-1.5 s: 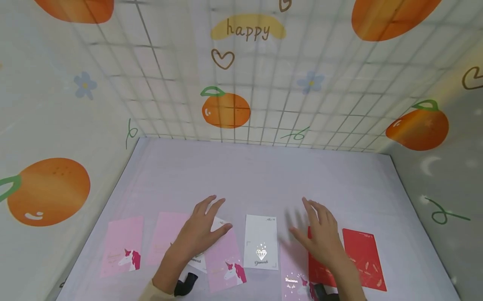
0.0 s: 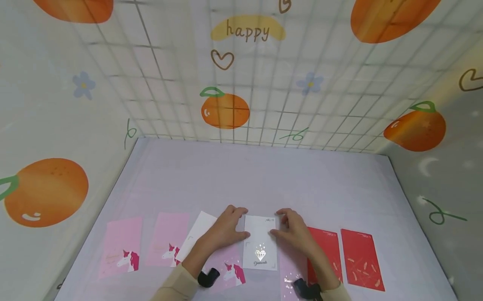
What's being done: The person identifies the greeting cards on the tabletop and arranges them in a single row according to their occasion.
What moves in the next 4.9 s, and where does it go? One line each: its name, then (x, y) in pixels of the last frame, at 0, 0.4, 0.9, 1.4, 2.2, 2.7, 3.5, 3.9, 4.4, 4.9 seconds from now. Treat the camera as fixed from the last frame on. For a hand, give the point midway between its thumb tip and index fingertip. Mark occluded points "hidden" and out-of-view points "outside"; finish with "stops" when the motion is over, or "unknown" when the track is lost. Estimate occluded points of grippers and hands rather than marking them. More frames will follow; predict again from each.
white diamond greeting card: (260, 242) (260, 242) (260, 242) (261, 242) (260, 243) (261, 243) (261, 241) (261, 238) (264, 232) (267, 229)
left hand: (247, 222) (247, 224) (247, 225) (246, 228) (245, 232) (245, 232) (246, 227) (247, 222) (248, 224) (249, 229)
right hand: (272, 222) (272, 225) (271, 226) (269, 225) (270, 223) (269, 222) (270, 220) (272, 217) (277, 213) (280, 209)

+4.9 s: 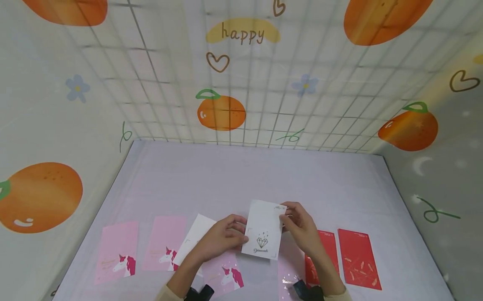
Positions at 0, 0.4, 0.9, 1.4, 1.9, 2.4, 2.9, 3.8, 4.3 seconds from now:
white diamond greeting card: (264, 230) (263, 230) (262, 227) (259, 221) (255, 217) (254, 217) (251, 212) (215, 186) (196, 175)
left hand: (246, 230) (245, 232) (244, 230) (241, 226) (239, 223) (237, 222) (234, 217) (199, 191) (181, 180)
right hand: (277, 210) (277, 210) (277, 208) (274, 215) (269, 222) (268, 223) (264, 219) (229, 191) (211, 181)

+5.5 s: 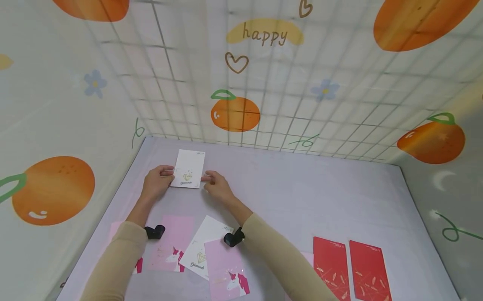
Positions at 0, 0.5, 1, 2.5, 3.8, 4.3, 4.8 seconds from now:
left hand: (172, 172) (171, 173) (177, 173) (212, 210) (207, 216) (206, 220) (207, 222)
right hand: (205, 179) (203, 181) (209, 179) (241, 219) (234, 225) (233, 230) (232, 231)

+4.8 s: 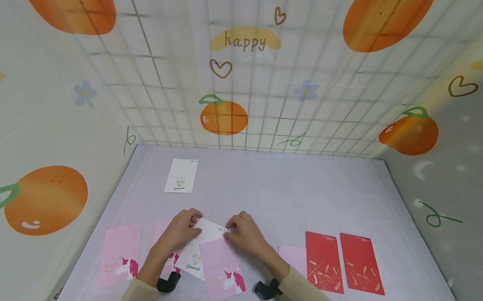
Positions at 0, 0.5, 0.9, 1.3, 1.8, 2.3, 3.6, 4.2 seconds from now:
white diamond greeting card: (199, 247) (199, 247) (200, 246) (200, 244) (200, 239) (201, 228) (211, 213) (217, 216)
left hand: (200, 223) (200, 223) (201, 222) (201, 220) (202, 215) (198, 205) (197, 194) (204, 196)
right hand: (225, 230) (225, 230) (225, 230) (226, 228) (226, 226) (226, 225) (228, 218) (230, 220)

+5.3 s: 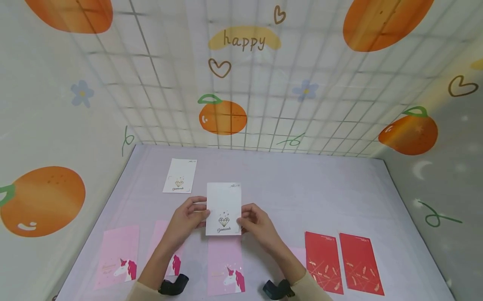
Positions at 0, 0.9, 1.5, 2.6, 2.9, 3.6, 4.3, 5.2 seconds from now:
white diamond greeting card: (224, 209) (224, 202) (217, 183) (207, 176) stops
left hand: (207, 205) (208, 209) (201, 190) (193, 180) (193, 181) (197, 179) (206, 192) (210, 210)
right hand: (236, 215) (237, 208) (230, 191) (218, 182) (218, 183) (223, 178) (234, 189) (241, 208)

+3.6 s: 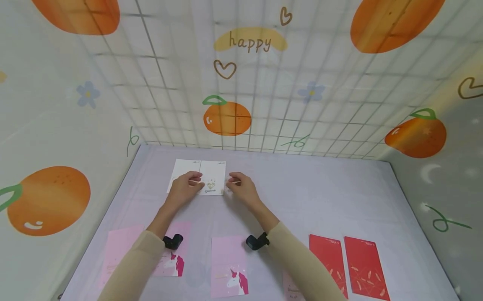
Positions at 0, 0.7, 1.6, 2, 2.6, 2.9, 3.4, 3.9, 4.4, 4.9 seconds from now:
left hand: (201, 180) (211, 193) (214, 212) (214, 217) (217, 227) (216, 233) (216, 244) (216, 245) stops
right hand: (227, 179) (238, 191) (245, 210) (245, 216) (244, 225) (242, 230) (242, 240) (241, 242) (240, 240) (238, 238)

